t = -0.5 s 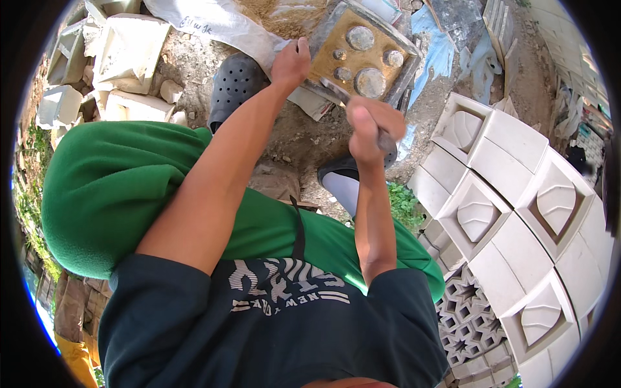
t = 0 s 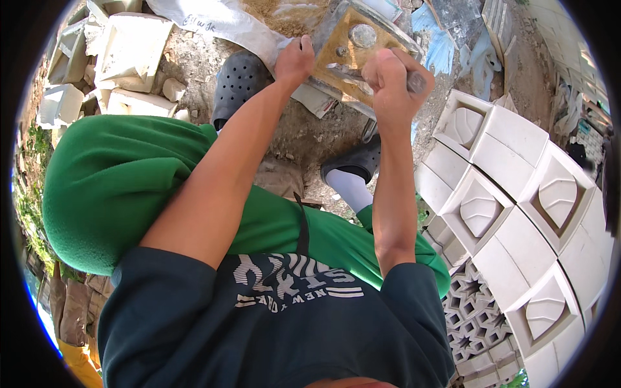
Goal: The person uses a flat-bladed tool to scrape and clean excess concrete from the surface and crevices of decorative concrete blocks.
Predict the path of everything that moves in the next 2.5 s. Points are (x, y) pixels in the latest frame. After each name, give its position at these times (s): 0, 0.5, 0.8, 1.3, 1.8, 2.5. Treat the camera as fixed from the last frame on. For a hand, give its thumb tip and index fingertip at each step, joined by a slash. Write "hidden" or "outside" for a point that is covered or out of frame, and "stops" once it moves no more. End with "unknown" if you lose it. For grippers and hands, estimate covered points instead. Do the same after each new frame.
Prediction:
flat-bladed metal scraper: (378, 78) (381, 91) (392, 104) (404, 119) (429, 128) (438, 121)
right hand: (382, 56)/(378, 84) (388, 72)/(380, 93) (402, 98)/(393, 113) (420, 119)/(416, 136) (444, 123)/(434, 140) (460, 113)/(457, 136)

